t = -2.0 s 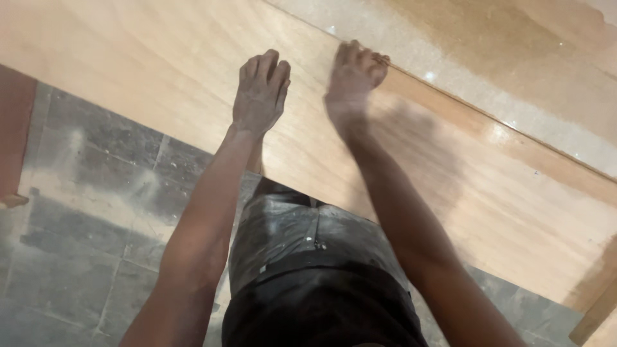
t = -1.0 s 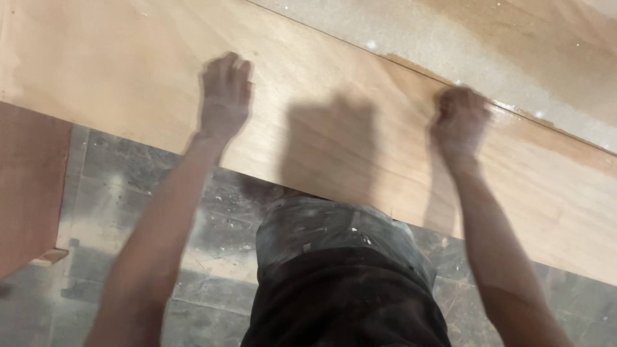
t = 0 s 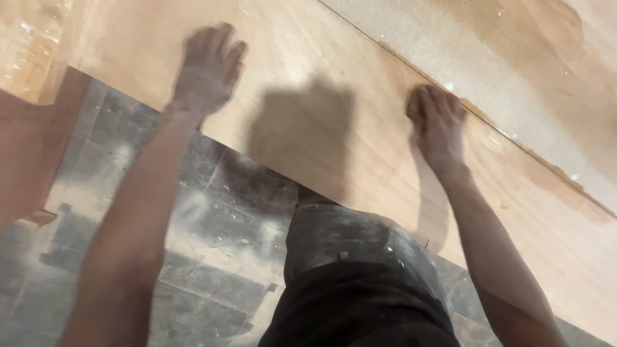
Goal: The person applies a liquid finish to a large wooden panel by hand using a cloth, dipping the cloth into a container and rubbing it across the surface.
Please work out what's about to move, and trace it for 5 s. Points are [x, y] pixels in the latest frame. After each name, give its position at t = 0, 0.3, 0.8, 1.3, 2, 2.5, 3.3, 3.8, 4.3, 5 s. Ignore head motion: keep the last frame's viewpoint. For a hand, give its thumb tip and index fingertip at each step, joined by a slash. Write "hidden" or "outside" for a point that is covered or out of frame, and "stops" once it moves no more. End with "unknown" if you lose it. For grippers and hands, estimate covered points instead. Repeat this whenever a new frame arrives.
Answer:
brown striped cloth: [417, 101] [403, 93] [343, 53] [276, 29] outside outside [39, 120] outside outside outside
left hand: [243, 69]/[245, 49] [222, 65]/[210, 51] [211, 72]/[207, 50] [141, 68]/[118, 56] [122, 81]/[100, 70] [72, 84]/[49, 76] outside unknown
right hand: [417, 116]/[421, 89] [401, 106]/[402, 83] [335, 65]/[339, 57] [271, 44]/[278, 28] outside outside [38, 122]/[41, 101] outside outside outside

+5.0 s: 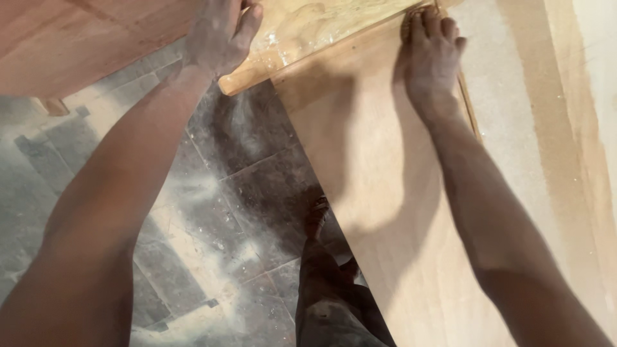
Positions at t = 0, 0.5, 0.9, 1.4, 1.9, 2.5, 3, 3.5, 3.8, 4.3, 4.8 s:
brown striped cloth: [416, 19] [477, 75] [556, 279] outside outside outside outside outside outside outside outside
left hand: [257, 14]/[247, 10] [258, 22]/outside [442, 148]/[461, 124] outside outside outside outside outside outside outside outside
right hand: [417, 40]/[417, 11] [464, 97]/[475, 64] [531, 283]/[562, 274] outside outside outside outside outside outside outside outside

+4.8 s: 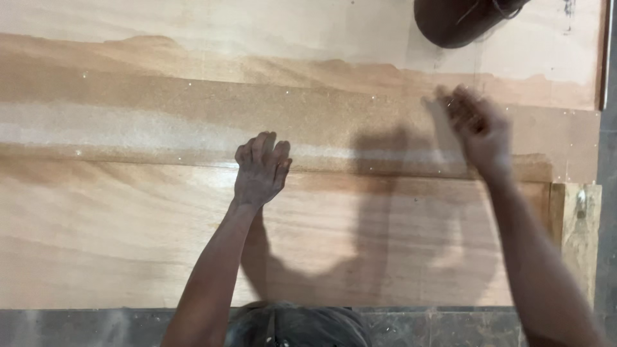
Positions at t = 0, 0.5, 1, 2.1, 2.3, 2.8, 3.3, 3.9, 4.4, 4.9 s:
brown striped cloth: [461, 110] [307, 167] [532, 162] [287, 178] [203, 173] outside outside [295, 161] [546, 156] outside
left hand: [287, 161]/[283, 142] [267, 171]/[262, 155] [212, 200]/[209, 182] [198, 207]/[180, 197] [141, 229]/[122, 216] outside outside [30, 216]/[9, 205] [266, 239]/[275, 220] [253, 241]/[263, 224]
right hand: [456, 113]/[459, 96] [313, 188]/[298, 157] [527, 170]/[544, 152] [303, 192]/[274, 190] [223, 195]/[193, 190] outside outside [292, 187]/[287, 156] [535, 172]/[550, 145] [600, 181]/outside

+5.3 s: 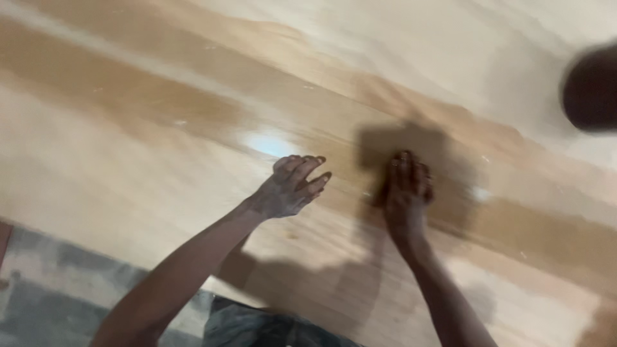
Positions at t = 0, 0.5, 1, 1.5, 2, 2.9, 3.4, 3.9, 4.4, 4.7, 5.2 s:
brown striped cloth: [405, 168] [178, 41] outside [308, 114] [209, 66] [160, 94] [507, 212] outside outside outside outside
dark metal can: [592, 89] [592, 89] [592, 89] [592, 89] [592, 89] [592, 89] [592, 89] [592, 89] outside outside outside
left hand: [319, 192]/[328, 178] [56, 97]/[29, 75] [42, 87]/[23, 70] [36, 81]/[21, 69] [42, 96]/[25, 85] [43, 103]/[30, 89] [290, 165]/[291, 143] [515, 205]/[538, 189] outside outside outside
right hand: [397, 188]/[396, 161] [168, 66]/[154, 42] [35, 3]/outside [297, 139]/[305, 106] [214, 98]/[197, 77] [159, 129]/[137, 100] [480, 226]/[495, 194] outside outside outside outside

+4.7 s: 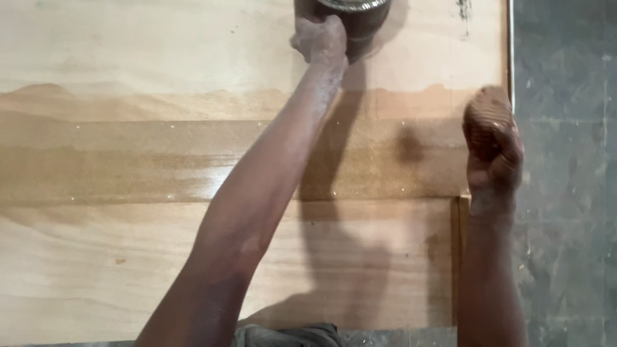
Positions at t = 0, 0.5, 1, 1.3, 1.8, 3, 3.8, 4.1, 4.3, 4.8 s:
brown striped cloth: [487, 118] outside [356, 55] [349, 90] [369, 97] [456, 241] [451, 249] [437, 173] [431, 151] [328, 178]
dark metal can: [347, 23] [345, 6] [365, 50] [372, 87] [357, 90] [321, 142] stops
left hand: [333, 22]/[317, 14] [328, 29]/[327, 32] [326, 79]/[327, 73] [328, 110]/[327, 109] [312, 115]/[315, 120] [337, 255]/[338, 227] [333, 245]/[330, 216] [321, 250]/[320, 223] [281, 247]/[271, 222] [257, 254]/[245, 225]
right hand: [503, 123]/[500, 100] outside [373, 63]/[351, 57] [356, 95]/[346, 91] [373, 100]/[360, 83] [450, 249]/[449, 232] [454, 270]/[451, 243] [432, 184]/[434, 167] [428, 170]/[424, 147] [350, 196]/[324, 177]

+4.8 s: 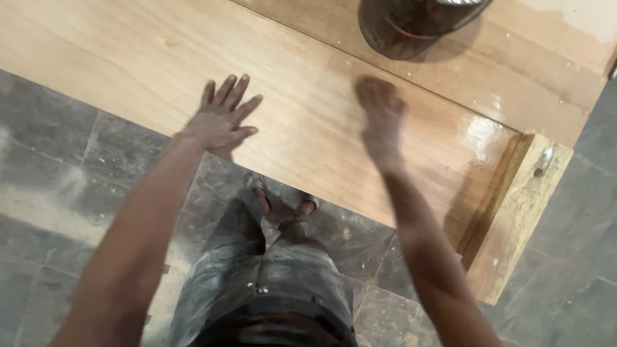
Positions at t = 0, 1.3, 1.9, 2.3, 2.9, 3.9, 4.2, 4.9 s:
brown striped cloth: [371, 89] [219, 67] outside outside outside outside outside [58, 145]
left hand: [258, 127]/[259, 91] [2, 92]/outside outside outside outside outside outside outside
right hand: [382, 122]/[367, 85] [222, 83]/[207, 65] outside outside outside outside outside [55, 176]/[51, 136]

